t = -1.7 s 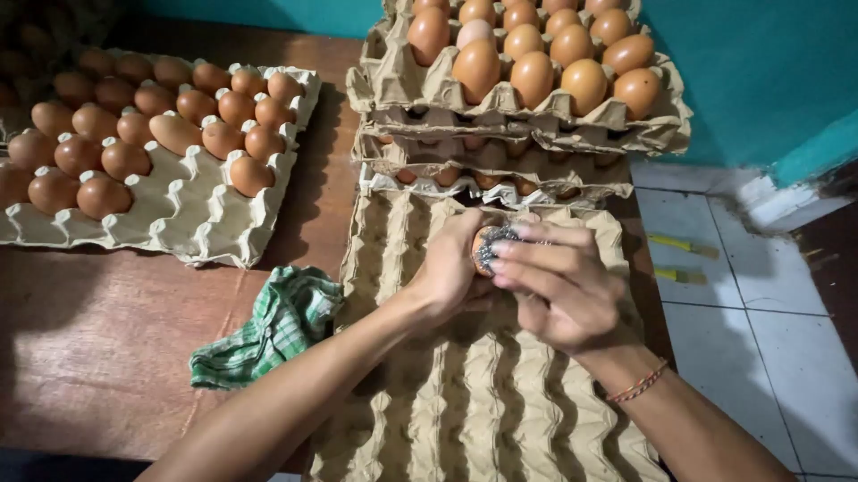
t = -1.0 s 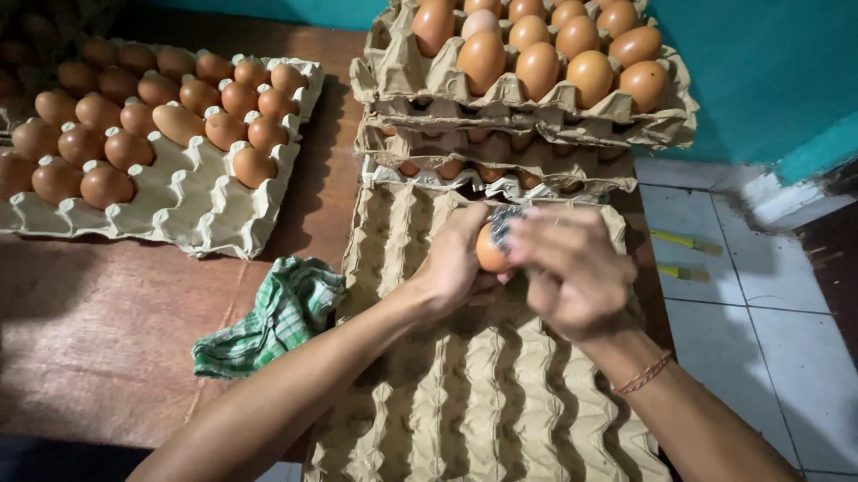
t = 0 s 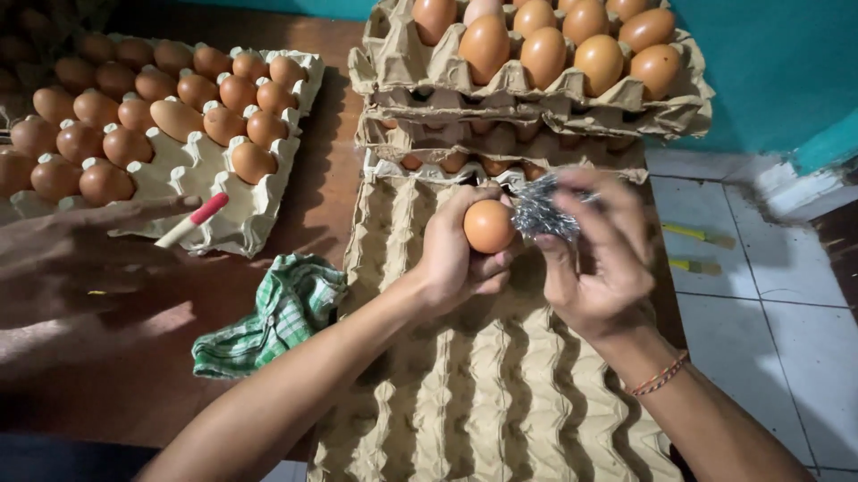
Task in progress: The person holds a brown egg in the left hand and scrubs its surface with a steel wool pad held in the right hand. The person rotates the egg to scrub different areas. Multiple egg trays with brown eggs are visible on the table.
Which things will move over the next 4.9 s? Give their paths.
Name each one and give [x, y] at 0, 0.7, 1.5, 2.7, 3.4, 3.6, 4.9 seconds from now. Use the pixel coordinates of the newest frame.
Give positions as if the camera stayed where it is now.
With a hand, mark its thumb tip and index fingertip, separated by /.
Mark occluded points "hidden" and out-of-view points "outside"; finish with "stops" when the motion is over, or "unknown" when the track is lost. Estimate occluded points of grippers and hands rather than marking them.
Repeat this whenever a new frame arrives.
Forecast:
steel wool pad: [543, 213] [504, 227] [492, 233] [504, 212] stops
left hand: [490, 189]/[500, 210] [491, 189]/[503, 211] [473, 201]/[492, 207] [484, 191]/[493, 217] stops
right hand: [543, 232]/[559, 192] [512, 251]/[507, 249] [497, 262]/[490, 259] [512, 230]/[505, 230] [515, 221]/[508, 219] [504, 244]/[502, 238] [498, 240]/[498, 243]

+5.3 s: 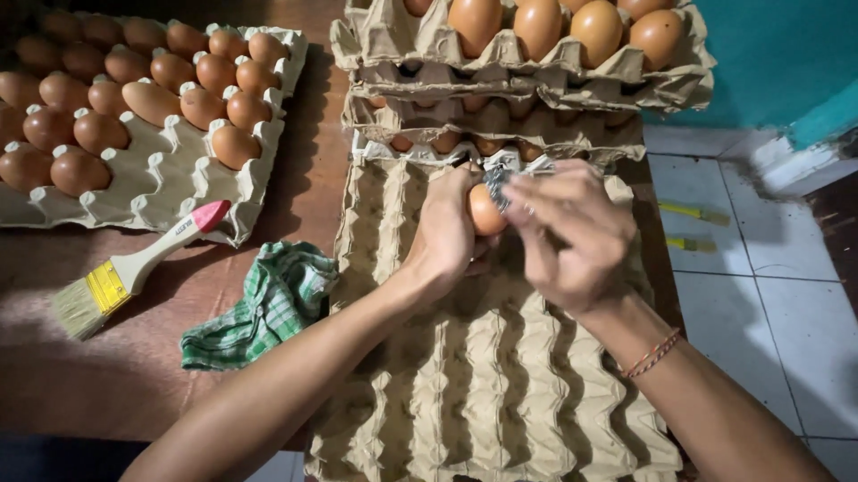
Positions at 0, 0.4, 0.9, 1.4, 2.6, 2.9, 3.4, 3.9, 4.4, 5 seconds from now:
brown egg: [487, 209] [482, 212] [476, 212] [474, 218] [483, 225] [487, 221] [500, 226] [487, 221] [497, 225] [494, 224]
steel wool pad: [503, 187] [493, 205] [532, 176] [492, 194] [491, 208] [493, 206] [502, 195] [495, 210] [499, 193] [498, 194]
left hand: [476, 173]/[491, 195] [473, 175]/[485, 198] [479, 166]/[498, 198] [459, 178]/[468, 212] [454, 179]/[462, 215] [463, 175]/[475, 221] [479, 176]/[488, 222] [466, 174]/[484, 221] [486, 190]/[506, 231] [481, 188]/[502, 224]
right hand: [504, 207]/[500, 200] [496, 236]/[492, 233] [544, 188]/[539, 181] [507, 218]/[499, 205] [498, 237]/[496, 236] [499, 237]/[495, 232] [519, 199]/[512, 194] [503, 235]/[502, 233] [517, 203]/[505, 203] [516, 201]/[502, 201]

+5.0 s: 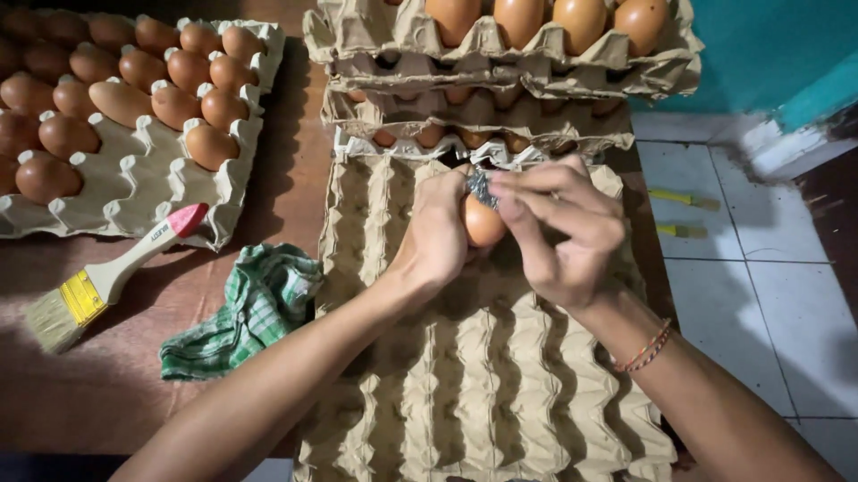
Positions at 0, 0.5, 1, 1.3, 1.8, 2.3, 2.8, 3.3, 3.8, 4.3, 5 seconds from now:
brown egg: [483, 218] [481, 219] [466, 215] [470, 216] [469, 196] [479, 194] [477, 191] [477, 191] [467, 185] [469, 188] [470, 194]
steel wool pad: [484, 187] [490, 180] [488, 198] [484, 195] [499, 165] [523, 162] [509, 173] [503, 189] [504, 174] [505, 171] [505, 183]
left hand: [468, 182]/[491, 218] [475, 179]/[484, 212] [466, 176]/[480, 199] [465, 180]/[480, 203] [452, 138]/[482, 183] [476, 157]/[484, 166] [475, 134]/[509, 160] [463, 144]/[503, 189] [450, 138]/[492, 174] [460, 122]/[497, 145] [451, 138]/[499, 182]
right hand: [504, 195]/[489, 195] [511, 185]/[498, 184] [493, 228]/[492, 226] [498, 218]/[491, 215] [512, 173]/[510, 168] [514, 178]/[527, 149] [482, 198]/[495, 164] [480, 201]/[481, 189] [478, 193]/[482, 164] [482, 191]/[483, 160] [485, 193]/[481, 183]

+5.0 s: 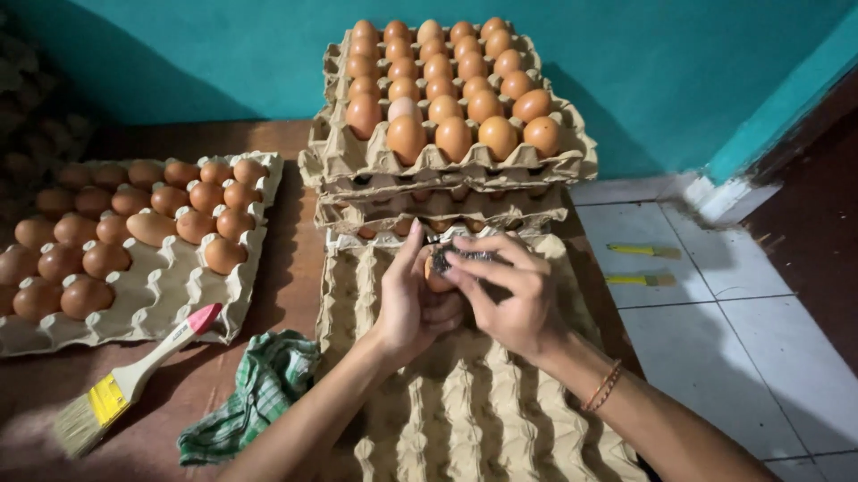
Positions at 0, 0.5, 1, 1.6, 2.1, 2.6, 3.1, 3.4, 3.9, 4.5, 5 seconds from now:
brown egg: [438, 272] [449, 251] [450, 255] [456, 260] [451, 261] [451, 256] [447, 256] [443, 258] stops
steel wool pad: [463, 261] [457, 267] [463, 282] [468, 268] [459, 279] [459, 268] [454, 279] [451, 279] [457, 277] [453, 281] [460, 279]
left hand: [417, 230]/[462, 260] [419, 228]/[461, 256] [434, 231]/[463, 250] [444, 236]/[469, 262] [436, 238]/[468, 255] [434, 235]/[471, 254] [428, 232]/[469, 248] [425, 232]/[458, 255] [428, 230]/[454, 253] [425, 238]/[453, 254] [421, 233]/[451, 254]
right hand: [448, 270]/[443, 264] [442, 280]/[438, 268] [445, 291]/[443, 290] [458, 270]/[456, 269] [440, 292]/[443, 289] [449, 278]/[448, 277] [437, 291]/[433, 289] [444, 290]/[434, 292] [449, 296]/[440, 291] [440, 299]/[435, 295] [443, 300]/[439, 290]

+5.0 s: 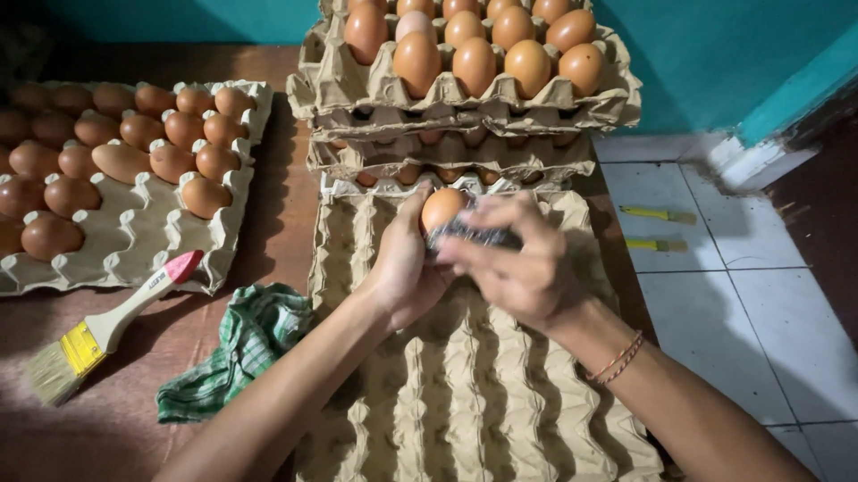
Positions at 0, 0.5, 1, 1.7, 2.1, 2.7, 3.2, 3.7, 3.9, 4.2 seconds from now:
steel wool pad: [469, 237] [474, 222] [459, 244] [474, 221] [470, 242] [472, 240] [470, 214] [473, 229] [471, 203] [468, 210]
left hand: [427, 183]/[460, 208] [420, 168]/[459, 196] [437, 180]/[467, 207] [432, 180]/[466, 203] [431, 179]/[470, 193] [439, 185]/[455, 221] [438, 172]/[441, 216] [435, 172]/[445, 212] [433, 171]/[437, 216] [420, 160]/[442, 214]
right hand: [448, 259]/[445, 248] [452, 238]/[452, 214] [442, 259]/[433, 258] [463, 234]/[458, 219] [448, 257]/[445, 245] [451, 248]/[446, 238] [445, 230]/[447, 204] [442, 244]/[439, 230] [450, 216]/[455, 195] [439, 236]/[447, 204]

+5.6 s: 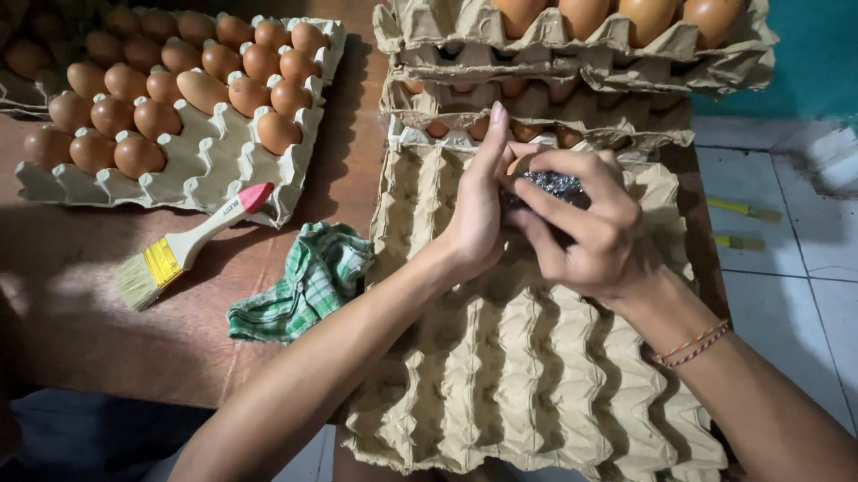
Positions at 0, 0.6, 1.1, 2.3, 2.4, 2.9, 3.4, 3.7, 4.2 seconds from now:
brown egg: [524, 178] [529, 182] [534, 170] [528, 179] [538, 167] stops
steel wool pad: [547, 189] [567, 173] [583, 148] [566, 159] [553, 191] [561, 183] [576, 152] [616, 138] [561, 185]
left hand: [499, 111]/[536, 169] [517, 115]/[540, 180] [525, 129]/[538, 168] [531, 135]/[525, 177] [527, 135]/[534, 162] [508, 113]/[557, 182] [518, 127]/[563, 156] [536, 135]/[545, 144] [522, 128]/[559, 171]
right hand: [513, 207]/[516, 179] [532, 183]/[542, 161] [591, 150]/[591, 110] [550, 166]/[556, 149] [518, 206]/[523, 184] [535, 193]/[540, 178] [561, 151]/[561, 142] [609, 135]/[617, 113] [533, 196]/[534, 183]

